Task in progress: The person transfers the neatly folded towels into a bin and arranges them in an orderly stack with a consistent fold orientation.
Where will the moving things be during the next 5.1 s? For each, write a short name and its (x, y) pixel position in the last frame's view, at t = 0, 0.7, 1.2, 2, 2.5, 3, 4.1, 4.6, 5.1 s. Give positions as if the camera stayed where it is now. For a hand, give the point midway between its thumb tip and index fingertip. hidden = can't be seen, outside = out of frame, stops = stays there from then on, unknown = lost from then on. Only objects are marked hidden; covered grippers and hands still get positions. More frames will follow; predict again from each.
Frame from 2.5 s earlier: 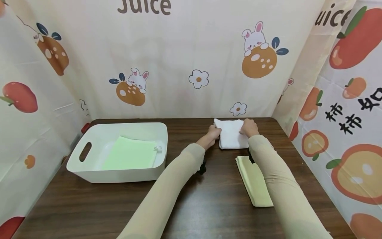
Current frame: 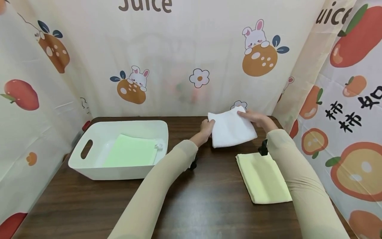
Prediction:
folded white towel: (232, 128) (230, 122) (229, 119) (224, 112) (221, 108) (218, 109) (201, 105) (190, 108) (171, 113)
left hand: (215, 123) (210, 113) (213, 107) (205, 97) (203, 92) (199, 90) (183, 84) (170, 87) (154, 91)
right hand: (239, 115) (241, 107) (242, 104) (239, 96) (238, 90) (235, 90) (219, 86) (204, 87) (183, 93)

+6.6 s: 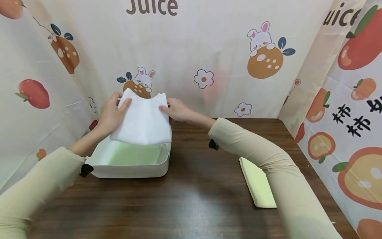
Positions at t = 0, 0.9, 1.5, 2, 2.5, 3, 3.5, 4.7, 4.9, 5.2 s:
folded white towel: (143, 120) (137, 127) (137, 129) (134, 133) (131, 135) (131, 139) (133, 142) (135, 148) stops
left hand: (126, 98) (125, 106) (124, 108) (122, 114) (123, 119) (124, 124) (128, 126) (127, 135) stops
right hand: (159, 108) (151, 117) (148, 119) (146, 123) (144, 125) (144, 128) (143, 131) (149, 139) (149, 137) (151, 134)

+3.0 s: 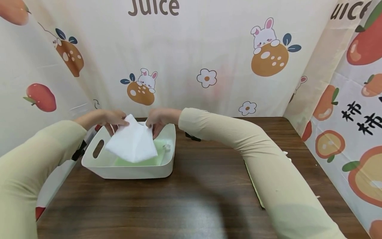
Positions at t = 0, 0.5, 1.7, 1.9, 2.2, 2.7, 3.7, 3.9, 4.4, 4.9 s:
folded white towel: (133, 141) (135, 144) (137, 150) (136, 151) (136, 150) (134, 153) stops
left hand: (128, 125) (132, 128) (131, 136) (131, 137) (130, 135) (132, 133) (146, 125) (151, 122) (160, 122) (167, 124)
right hand: (147, 129) (147, 132) (153, 140) (152, 137) (154, 135) (156, 129) (158, 116) (161, 113) (166, 112) (176, 114)

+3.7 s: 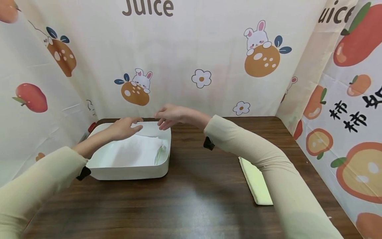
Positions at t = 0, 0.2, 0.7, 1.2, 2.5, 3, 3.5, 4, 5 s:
left hand: (141, 125) (146, 122) (155, 121) (162, 124) (192, 131) (204, 135) (218, 140) (228, 146) (244, 166)
right hand: (154, 116) (156, 113) (161, 112) (171, 114) (210, 119) (222, 120) (234, 123) (245, 128) (259, 142)

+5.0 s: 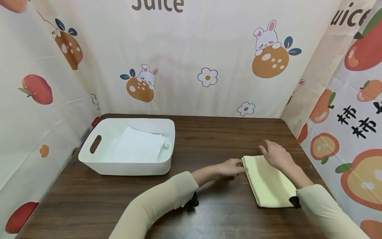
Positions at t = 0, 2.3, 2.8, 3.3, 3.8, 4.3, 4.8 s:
folded yellow towel: (271, 181) (275, 177) (274, 177) (265, 173) (262, 172) (257, 165) (253, 160)
left hand: (248, 167) (256, 173) (253, 172) (245, 166) (246, 165) (239, 156) (236, 149)

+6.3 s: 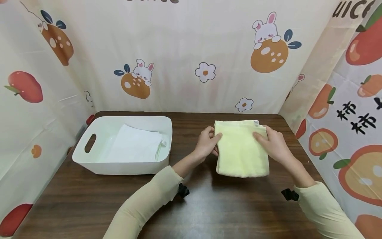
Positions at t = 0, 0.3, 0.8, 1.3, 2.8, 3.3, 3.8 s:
folded yellow towel: (242, 149) (239, 147) (232, 145) (218, 138) (180, 127) (166, 123) (153, 120)
left hand: (222, 134) (221, 132) (214, 128) (201, 120) (160, 108) (145, 104) (134, 102)
right hand: (257, 131) (255, 130) (248, 126) (233, 120) (192, 108) (181, 105) (170, 105)

